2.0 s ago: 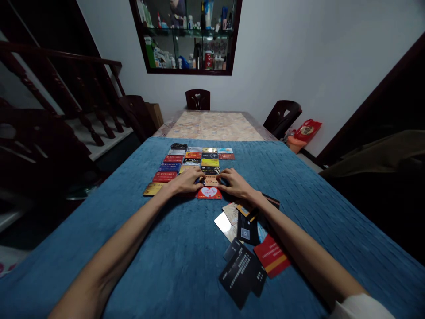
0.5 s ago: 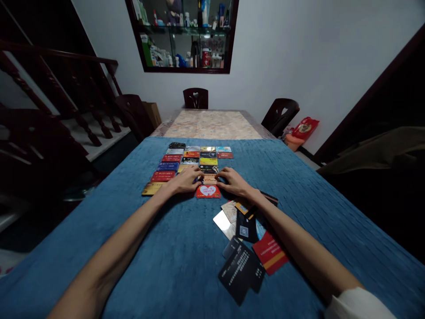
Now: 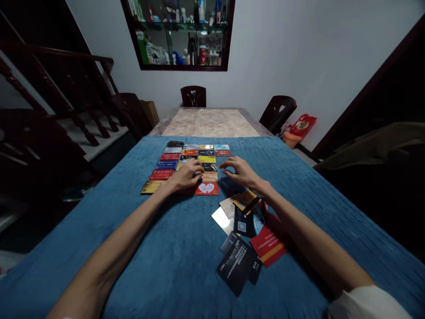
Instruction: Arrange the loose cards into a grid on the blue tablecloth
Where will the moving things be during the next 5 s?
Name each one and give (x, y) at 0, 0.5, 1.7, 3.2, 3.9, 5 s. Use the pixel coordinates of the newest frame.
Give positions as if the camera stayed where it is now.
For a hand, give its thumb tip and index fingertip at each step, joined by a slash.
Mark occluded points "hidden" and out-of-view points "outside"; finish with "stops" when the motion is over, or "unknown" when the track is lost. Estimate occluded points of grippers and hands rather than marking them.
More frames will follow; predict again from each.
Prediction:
gold card with black stripe: (245, 200) (245, 200) (248, 198) (236, 183) (239, 176) (225, 157)
left hand: (202, 174)/(204, 176) (226, 189)/(228, 193) (245, 208)/(244, 203) (220, 182)/(230, 178) (226, 182)/(232, 170) (218, 162)/(219, 158)
right hand: (224, 172)/(219, 171) (248, 194)/(243, 192) (253, 198)/(243, 196) (245, 186)/(243, 176) (245, 182)/(242, 170) (231, 164)/(230, 157)

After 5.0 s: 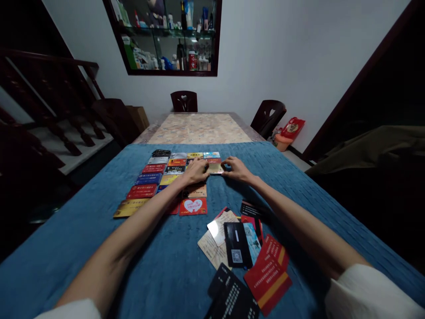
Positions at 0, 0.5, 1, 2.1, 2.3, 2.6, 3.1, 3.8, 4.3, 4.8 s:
black card with QR code: (237, 245) (237, 245) (237, 245) (237, 245) (237, 245) (237, 245) (236, 228) (233, 229) (232, 226) (230, 214)
left hand: (208, 173)/(209, 168) (209, 173)/(208, 173) (209, 172)/(208, 174) (220, 198)/(224, 195) (229, 216)/(230, 212) (237, 241)/(235, 222) (230, 231)/(227, 217) (241, 249)/(230, 221) (235, 240)/(227, 227) (218, 218)/(219, 221)
right hand: (222, 174)/(221, 167) (221, 174)/(220, 169) (220, 173)/(220, 170) (226, 180)/(222, 176) (231, 188)/(227, 186) (239, 203)/(234, 201) (244, 222)/(230, 224) (239, 230)/(228, 223) (239, 226)/(228, 221) (238, 210)/(231, 208)

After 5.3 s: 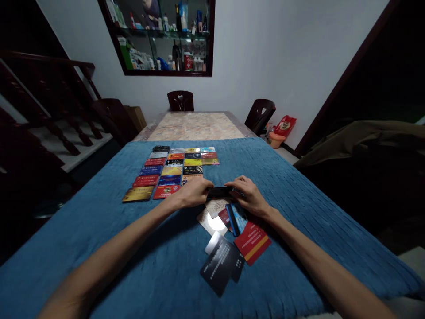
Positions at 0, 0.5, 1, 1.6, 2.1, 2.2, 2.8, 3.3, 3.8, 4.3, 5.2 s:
black card with QR code: (220, 191) (219, 190) (220, 187) (221, 187) (222, 187) (222, 187) (223, 185) (223, 185) (222, 186) (217, 180) (212, 169)
left hand: (203, 192)/(209, 197) (203, 192)/(208, 197) (205, 187)/(213, 187) (206, 187)/(215, 187) (209, 188)/(217, 182) (209, 188)/(216, 182) (210, 190)/(217, 182) (211, 190)/(219, 177) (211, 192)/(218, 180) (206, 187)/(212, 176) (204, 174)/(206, 169)
right hand: (232, 191)/(224, 187) (232, 189)/(225, 183) (229, 190)/(225, 181) (231, 189)/(227, 181) (233, 190)/(228, 181) (233, 190)/(228, 180) (233, 189)/(229, 179) (232, 190)/(229, 177) (232, 192)/(227, 179) (226, 185)/(222, 173) (220, 174)/(216, 167)

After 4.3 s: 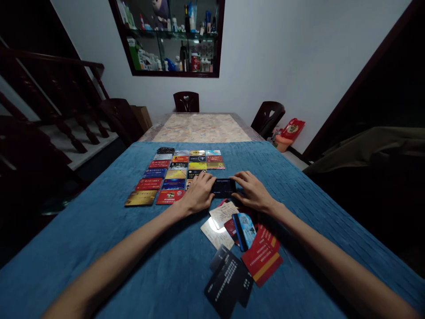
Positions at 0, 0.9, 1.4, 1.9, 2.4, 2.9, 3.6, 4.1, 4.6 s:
black card with QR code: (223, 187) (218, 173) (219, 173) (220, 173) (220, 173) (221, 172) (218, 174) stops
left hand: (212, 194)/(218, 181) (210, 179)/(211, 173) (212, 178)/(212, 173) (212, 178)/(213, 177) (212, 178)/(214, 177) (217, 178)/(220, 174) (238, 198)/(243, 198) (234, 198)/(240, 200) (231, 201)/(238, 202)
right hand: (233, 192)/(228, 179) (226, 179)/(222, 171) (225, 179)/(222, 172) (225, 179)/(222, 173) (224, 178)/(222, 173) (225, 175)/(222, 171) (248, 195)/(244, 191) (257, 209)/(250, 200) (259, 207)/(250, 199)

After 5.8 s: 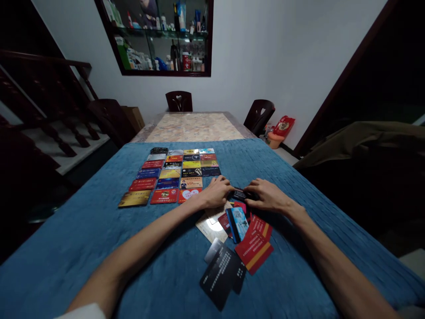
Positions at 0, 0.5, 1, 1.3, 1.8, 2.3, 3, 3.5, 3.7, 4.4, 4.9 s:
black card with white text: (240, 194) (242, 192) (242, 183) (241, 184) (241, 180) (239, 178) (238, 184) (240, 185) (240, 185) (234, 180) (228, 180)
left hand: (226, 195)/(236, 193) (234, 190)/(239, 190) (231, 182)/(236, 182) (231, 181)/(235, 181) (231, 184)/(235, 181) (233, 176)/(231, 178) (234, 180)/(238, 179) (233, 183)/(239, 182) (229, 184)/(233, 182) (226, 176)/(231, 176) (220, 178)/(226, 174)
right hand: (245, 200)/(243, 195) (248, 192)/(245, 196) (254, 185)/(245, 184) (254, 184)/(245, 182) (253, 180)/(249, 180) (249, 184)/(246, 183) (248, 183)/(245, 175) (247, 186)/(240, 180) (248, 185)/(241, 180) (241, 185)/(238, 173) (236, 186)/(233, 172)

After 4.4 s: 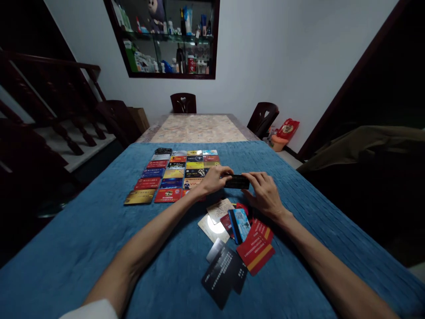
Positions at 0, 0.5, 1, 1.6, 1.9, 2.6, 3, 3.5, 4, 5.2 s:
black card with white text: (237, 182) (231, 181) (207, 178) (173, 162) (167, 153) (164, 151) stops
left hand: (229, 178)/(234, 177) (222, 179)/(229, 175) (199, 185)/(205, 173) (166, 169)/(171, 160) (159, 160)/(164, 153) (156, 155)/(160, 152) (155, 155)/(161, 153) (156, 156)/(163, 153) (158, 156)/(163, 156) (155, 157)/(164, 152)
right hand: (244, 186)/(241, 174) (239, 187)/(236, 173) (215, 185)/(211, 169) (184, 168)/(179, 158) (175, 159)/(173, 150) (170, 155)/(170, 149) (169, 155)/(170, 150) stops

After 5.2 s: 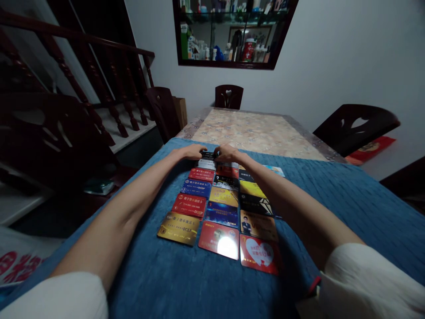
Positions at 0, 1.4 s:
left hand: (197, 158)/(207, 152) (227, 184)/(234, 182)
right hand: (215, 161)/(213, 155) (244, 182)/(237, 181)

